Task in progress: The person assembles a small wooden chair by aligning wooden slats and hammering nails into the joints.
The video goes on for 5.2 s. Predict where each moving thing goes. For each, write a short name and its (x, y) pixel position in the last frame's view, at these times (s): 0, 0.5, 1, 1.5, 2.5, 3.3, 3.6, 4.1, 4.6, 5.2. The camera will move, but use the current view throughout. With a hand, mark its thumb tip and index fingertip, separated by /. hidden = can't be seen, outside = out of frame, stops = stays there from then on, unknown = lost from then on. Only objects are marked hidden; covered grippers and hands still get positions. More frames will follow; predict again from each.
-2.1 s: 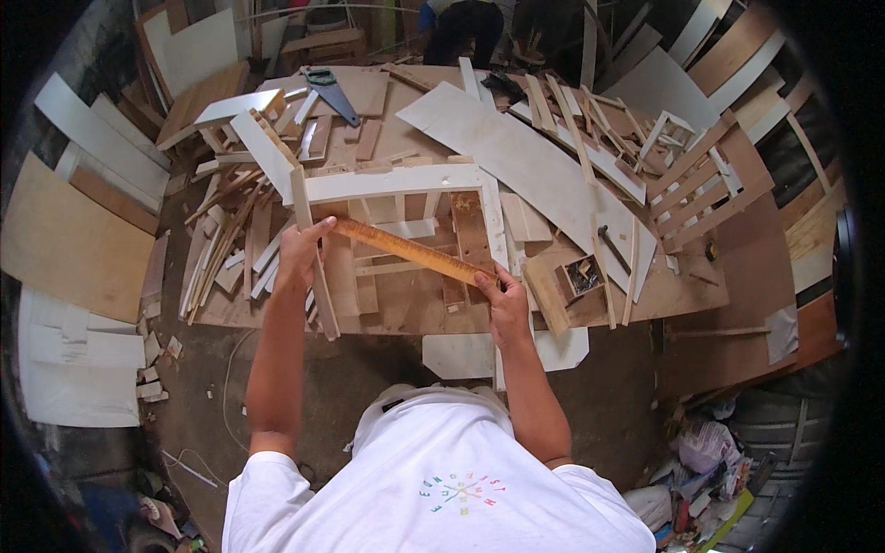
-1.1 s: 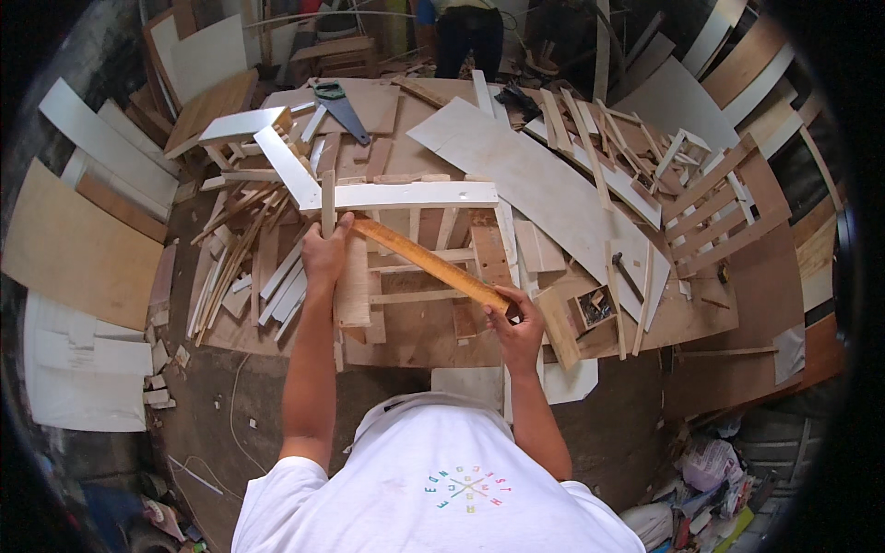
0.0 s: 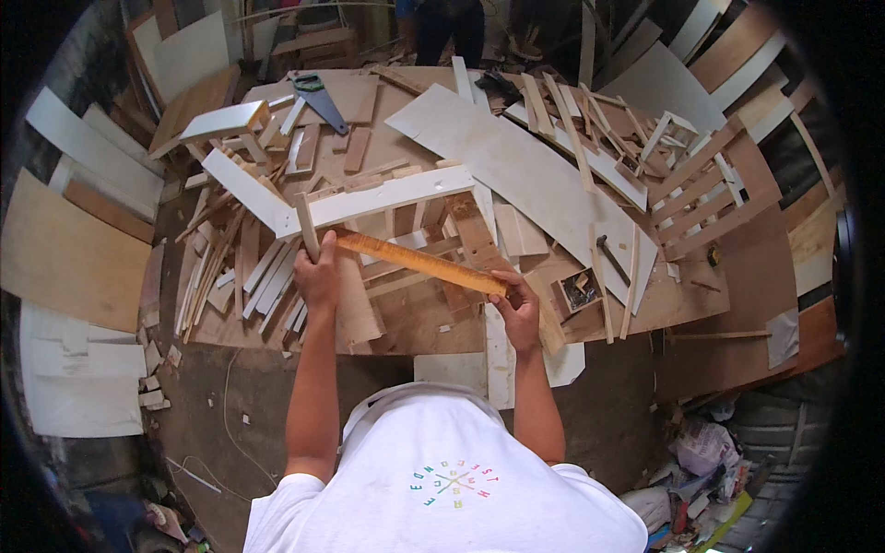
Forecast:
orange varnished wooden slat: (420, 263) (421, 261) (418, 257) (400, 229) (418, 261) (408, 266) (407, 265) (405, 265) (405, 248) (405, 248)
pale wooden slat: (310, 238) (304, 236) (307, 239) (310, 274) (371, 338) (346, 318) (342, 310) (328, 317) (331, 305) (363, 349)
left hand: (330, 232)/(323, 252) (329, 232)/(317, 248) (330, 243)/(312, 238) (327, 280)/(304, 265) (381, 345)/(366, 317) (374, 336)/(345, 314) (371, 332)/(346, 310) (362, 330)/(338, 309) (361, 324)/(335, 301) (385, 376)/(356, 342)
right hand: (488, 297)/(492, 275) (485, 293)/(490, 270) (493, 275)/(501, 253) (474, 212)/(479, 192) (475, 209)/(480, 196) (469, 206)/(479, 194) (470, 204)/(480, 193) (473, 198)/(482, 191) (471, 202)/(488, 188) (457, 324)/(460, 298)

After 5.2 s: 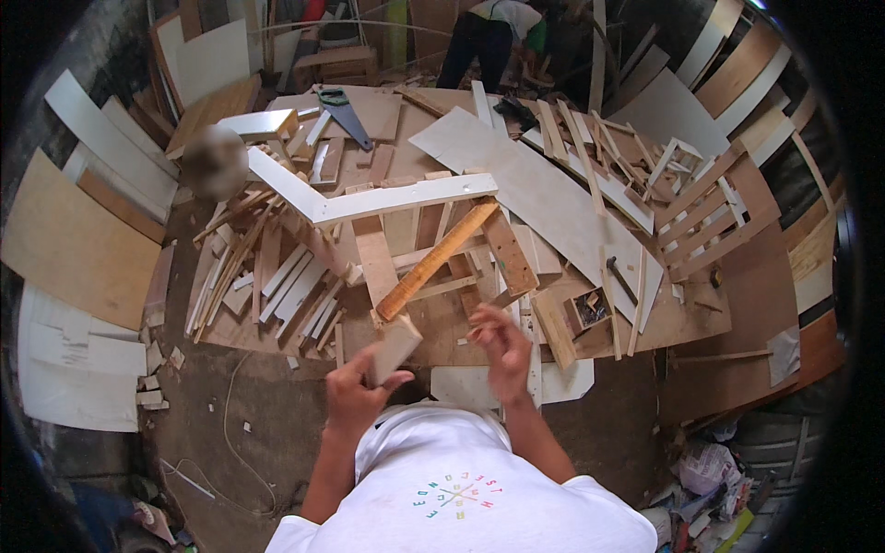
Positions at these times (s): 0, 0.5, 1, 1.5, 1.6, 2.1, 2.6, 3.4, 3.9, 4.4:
pale wooden slat: (391, 351) (446, 349) (442, 248) (441, 242) (441, 245) (444, 262) (555, 287) (510, 352) (509, 316) (509, 316)
left hand: (413, 378)/(384, 344) (419, 375)/(402, 329) (366, 239)/(368, 209) (383, 228)/(366, 213) (383, 229)/(366, 214) (378, 246)/(359, 227) (413, 294)/(393, 260) (480, 391)/(482, 379) (537, 354)/(537, 348) (571, 330)/(573, 317)
right hand: (485, 327)/(486, 304) (536, 328)/(533, 319) (510, 278)/(524, 255) (507, 273)/(518, 255) (506, 275)/(519, 257) (511, 289)/(525, 271) (563, 311)/(569, 307) (507, 373)/(519, 361) (570, 351)/(573, 347) (582, 324)/(586, 320)

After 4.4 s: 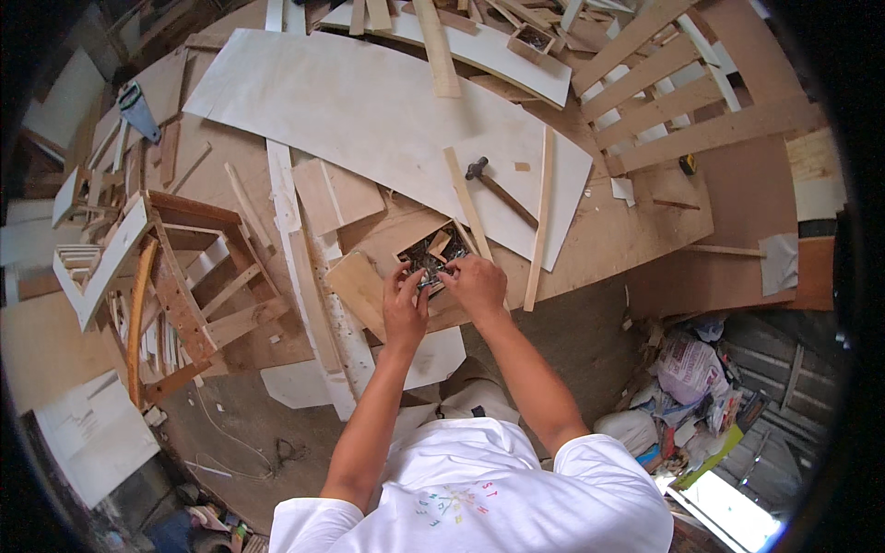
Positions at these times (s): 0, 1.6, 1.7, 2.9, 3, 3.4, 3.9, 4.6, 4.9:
hammer with wooden handle: (502, 194) (502, 194) (502, 194) (502, 194) (502, 194) (502, 194) (495, 185) (377, 300) (302, 339)
left hand: (424, 288)/(421, 271) (416, 292)/(399, 277) (416, 291)/(399, 277) (443, 281)/(431, 268) (440, 279)/(429, 267) (424, 319)/(425, 315) (412, 291)/(410, 286) (290, 383)/(280, 378) (164, 337)/(155, 335)
right hand: (444, 274)/(452, 264) (435, 272)/(433, 262) (435, 270)/(434, 260) (460, 269)/(463, 263) (460, 268)/(463, 261) (432, 320)/(431, 312) (502, 207)/(508, 188) (396, 317)/(391, 314) (327, 352)/(323, 344)

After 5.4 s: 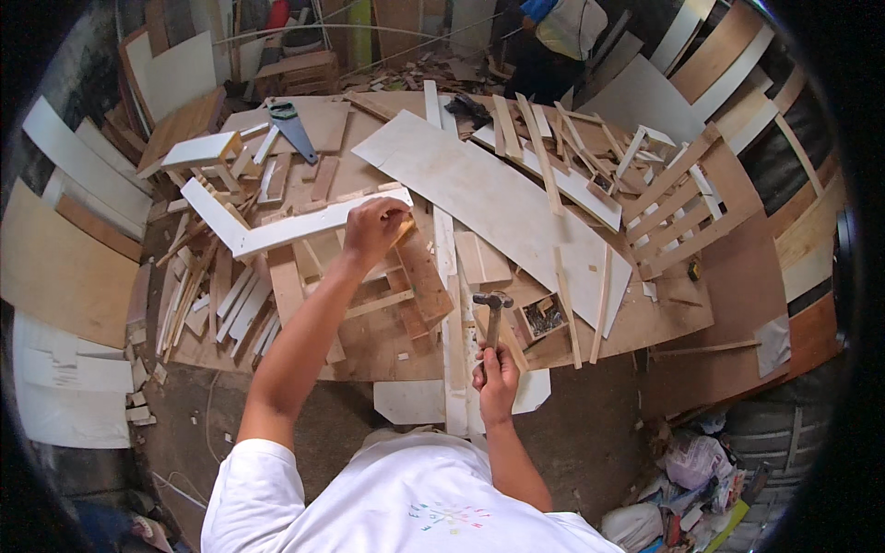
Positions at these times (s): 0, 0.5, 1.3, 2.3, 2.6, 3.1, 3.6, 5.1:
hammer with wooden handle: (492, 326) (489, 296) (468, 272) (431, 243) (430, 247) (428, 247) (430, 246) (515, 352)
left hand: (402, 213)/(404, 208) (405, 234)/(407, 226) (405, 242)/(408, 209) (400, 245)/(391, 197) (401, 245)/(390, 199) (397, 244)/(390, 201) (397, 246)/(391, 201) (465, 319)/(459, 295)
right hand: (489, 350)/(482, 347) (486, 323)/(478, 320) (470, 300)/(477, 274) (461, 278)/(452, 236) (458, 281)/(449, 239) (453, 279)/(443, 236) (455, 276)/(446, 234) (509, 373)/(507, 362)

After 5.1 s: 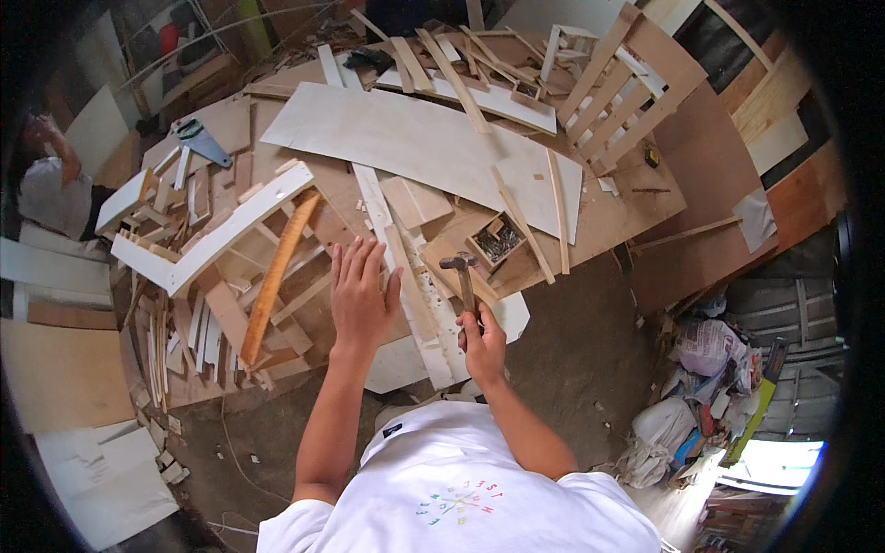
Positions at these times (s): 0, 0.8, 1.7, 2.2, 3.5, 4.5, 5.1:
hammer with wooden handle: (466, 289) (501, 238) (479, 247) (497, 237) (512, 230) (344, 383) (269, 308)
left hand: (397, 270)/(383, 247) (487, 275)/(480, 257) (484, 277)/(477, 257) (486, 276)/(480, 259) (494, 268)/(489, 253) (341, 430)/(333, 428) (232, 347)/(227, 340)
right hand: (467, 312)/(464, 301) (504, 255)/(511, 246) (491, 263)/(495, 252) (498, 256)/(503, 251) (497, 255)/(507, 252) (342, 422)/(352, 408) (267, 336)/(276, 331)

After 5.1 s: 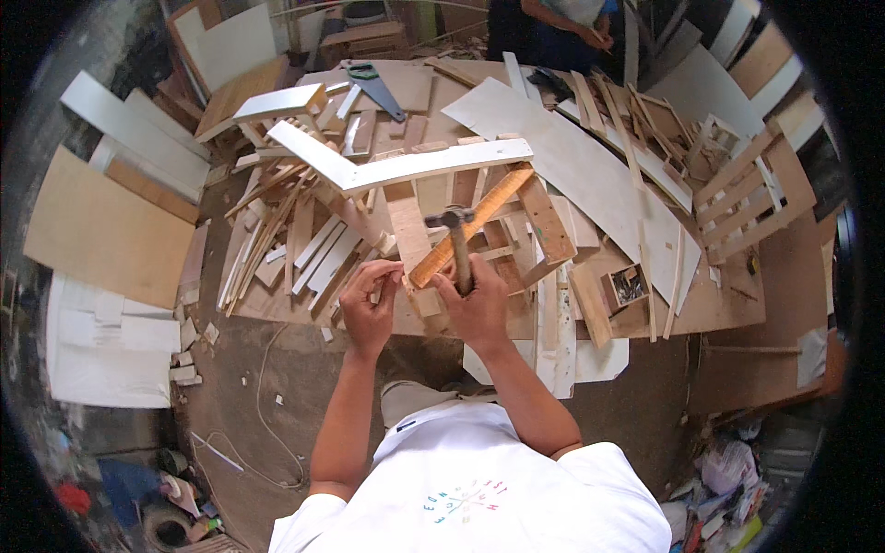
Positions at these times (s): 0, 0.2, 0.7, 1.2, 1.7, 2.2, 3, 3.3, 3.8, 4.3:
hammer with wooden handle: (459, 253) (446, 258) (448, 298) (472, 297) (475, 299) (476, 305) stops
left hand: (397, 274)/(398, 264) (409, 262)/(410, 257) (413, 288)/(415, 282) (419, 295)/(425, 290) (427, 299)/(436, 289) (428, 302)/(434, 293) (428, 303)/(434, 297) (429, 307)/(433, 300) (427, 304)/(432, 300) (426, 310)/(435, 306)
right hand: (442, 278)/(456, 276) (432, 285)/(445, 277) (432, 310)/(446, 304) (437, 306)/(456, 313) stops

